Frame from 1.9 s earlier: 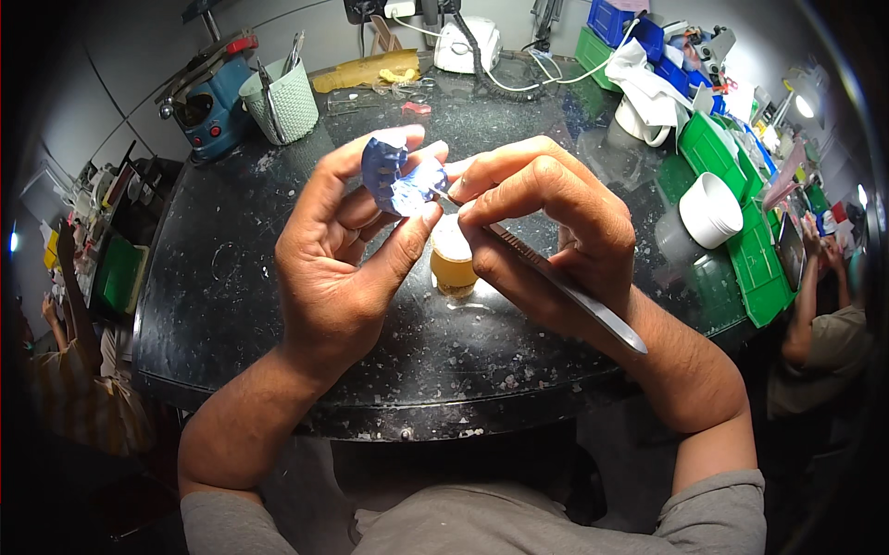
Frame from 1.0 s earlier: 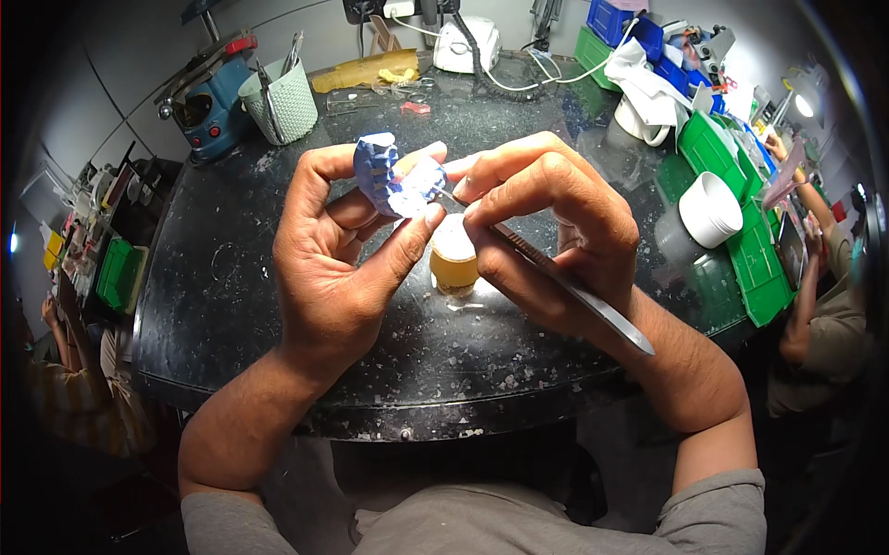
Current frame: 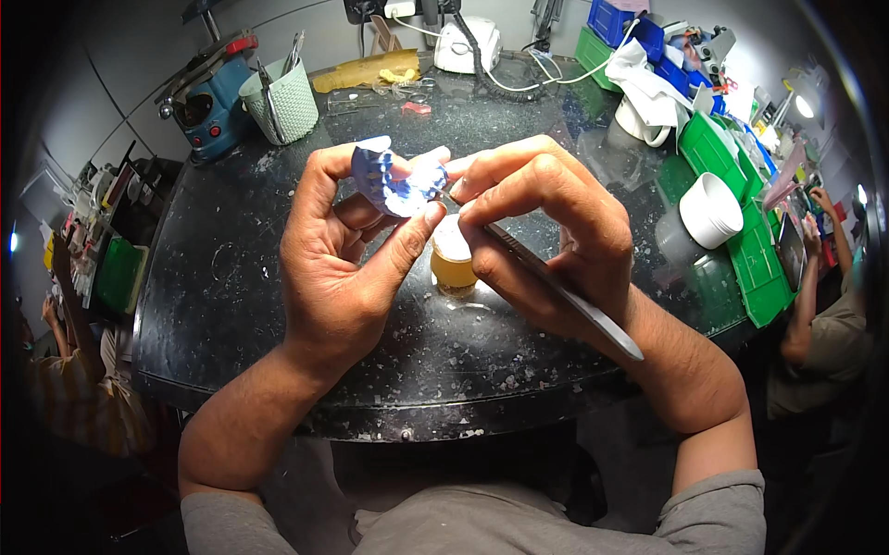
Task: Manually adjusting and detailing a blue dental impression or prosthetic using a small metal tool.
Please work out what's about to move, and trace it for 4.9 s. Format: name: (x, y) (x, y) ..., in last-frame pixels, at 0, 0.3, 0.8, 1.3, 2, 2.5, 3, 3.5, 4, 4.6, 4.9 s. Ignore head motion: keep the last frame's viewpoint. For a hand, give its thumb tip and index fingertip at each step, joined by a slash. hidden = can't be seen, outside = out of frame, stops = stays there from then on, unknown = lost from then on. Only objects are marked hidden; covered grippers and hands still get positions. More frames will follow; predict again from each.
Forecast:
left hand: (430, 221)/(396, 156) (432, 218)/(406, 122) (429, 215)/(398, 112) (428, 217)/(401, 113) (427, 218)/(392, 169) (431, 224)/(393, 169) (439, 230)/(399, 169) (437, 229)/(397, 172) (432, 221)/(388, 173) (437, 226)/(397, 164) (438, 227)/(394, 163)

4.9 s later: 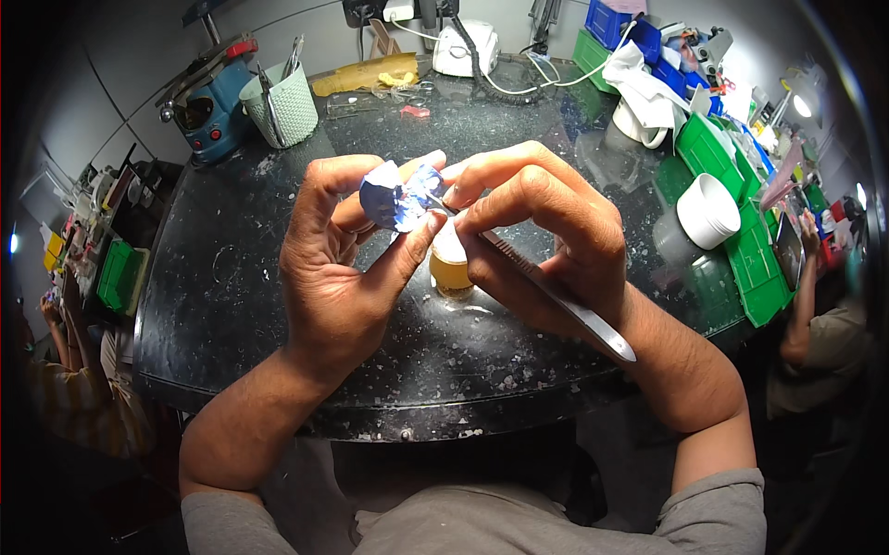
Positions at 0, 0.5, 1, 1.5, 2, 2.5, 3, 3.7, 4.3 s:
blue dental arch model: (399, 198) (391, 198) (392, 198) (392, 195) (395, 197) (395, 197) (400, 200) (393, 200) (384, 178)
metal scalpel: (533, 275) (535, 276) (533, 274) (538, 272) (546, 271) (541, 271) (543, 274) (563, 277) (581, 281)

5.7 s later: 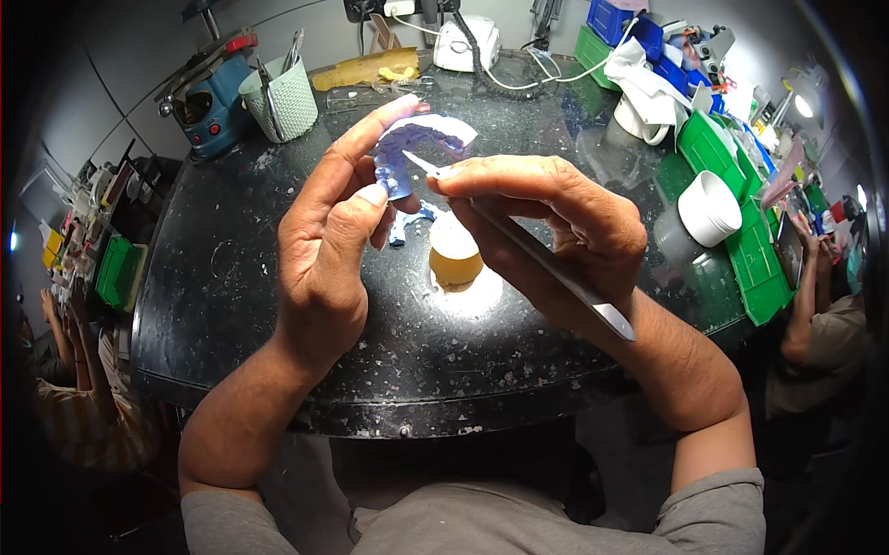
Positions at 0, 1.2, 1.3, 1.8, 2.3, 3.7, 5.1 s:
blue dental arch model: (407, 143) (417, 154) (403, 139) (419, 147) (436, 165) (435, 158) (373, 194)
metal scalpel: (522, 243) (528, 265) (530, 271) (521, 267) (527, 271) (539, 267) (545, 277)
left hand: (371, 187)/(397, 108) (363, 200)/(404, 127) (346, 187)/(388, 113) (350, 181)/(378, 119) (352, 200)/(390, 127) (371, 201)/(390, 128) (424, 219)/(375, 170)
right hand: (466, 219)/(455, 167) (466, 237)/(467, 202) (463, 233)/(464, 196) (458, 241)/(470, 192) (464, 246)/(479, 203) (473, 242)/(478, 204) (475, 243)/(482, 232)

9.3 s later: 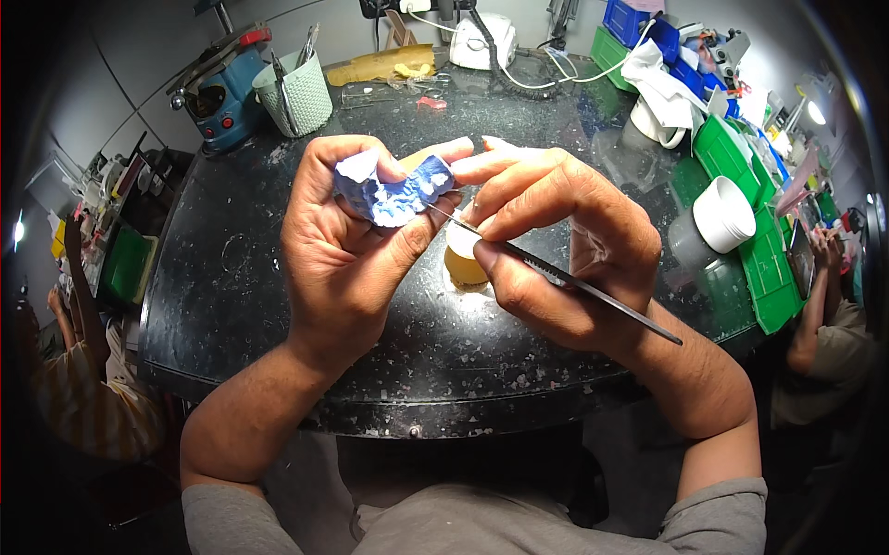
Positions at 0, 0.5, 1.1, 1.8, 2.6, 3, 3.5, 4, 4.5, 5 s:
blue dental arch model: (392, 196) (394, 195) (391, 194) (393, 207) (391, 184) (395, 209) (396, 238) (400, 247) (396, 246) (364, 207)
metal scalpel: (556, 273) (553, 275) (553, 283) (572, 277) (567, 279) (582, 284) (547, 295) (552, 299) (557, 299) (541, 303)
left hand: (429, 214)/(393, 157) (431, 215)/(393, 159) (437, 216)/(389, 168) (444, 230)/(391, 175) (443, 209)/(386, 103) (368, 233)/(453, 164) (395, 282)/(454, 174) (429, 309)/(457, 161) (437, 310)/(453, 157) (320, 152)/(415, 239)
right hand: (498, 249)/(497, 240) (499, 247)/(495, 238) (488, 257)/(500, 245) (510, 243)/(528, 228) (494, 238)/(514, 225) (495, 237)/(522, 211) (481, 258)/(493, 242) (483, 261)/(500, 246) (485, 257)/(506, 243) (474, 255)/(489, 247)

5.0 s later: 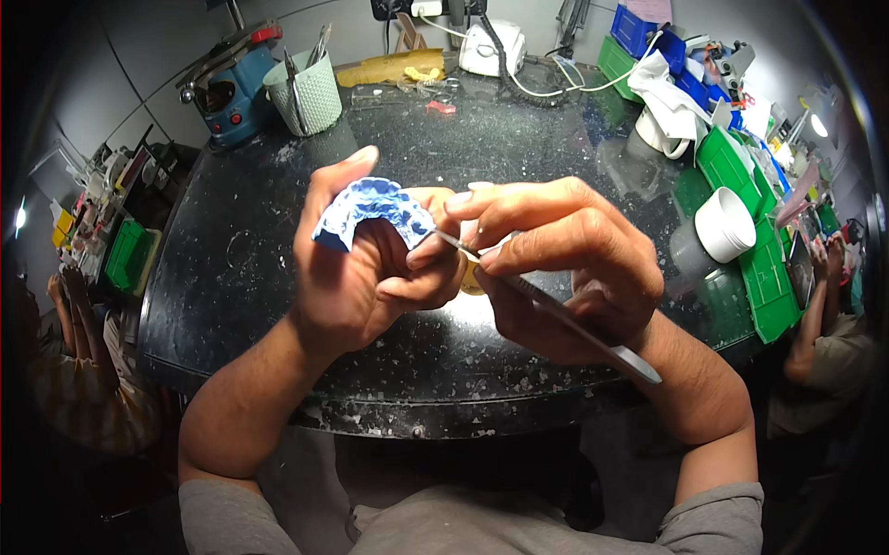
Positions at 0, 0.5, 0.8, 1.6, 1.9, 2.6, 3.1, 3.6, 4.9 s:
blue dental arch model: (372, 207) (386, 234) (384, 235) (381, 238) (383, 237) (387, 235) (389, 243) (388, 250) (417, 231)
metal scalpel: (547, 305) (542, 326) (544, 329) (543, 330) (540, 334) (544, 319) (557, 312) (563, 309) (543, 285)
left hand: (330, 151)/(422, 239) (367, 156)/(440, 276) (362, 165)/(440, 266) (351, 186)/(433, 197) (355, 186)/(427, 185) (355, 179)/(432, 193) (361, 194)/(432, 200) (346, 223)/(429, 218) (416, 176)/(439, 265)
right hand: (481, 256)/(498, 249) (480, 285)/(492, 296) (474, 293)/(492, 306) (488, 315)/(477, 319) (483, 314)/(472, 322) (478, 298)/(486, 307) (482, 302)/(498, 305) (482, 306)/(502, 312) (480, 285)/(481, 268)

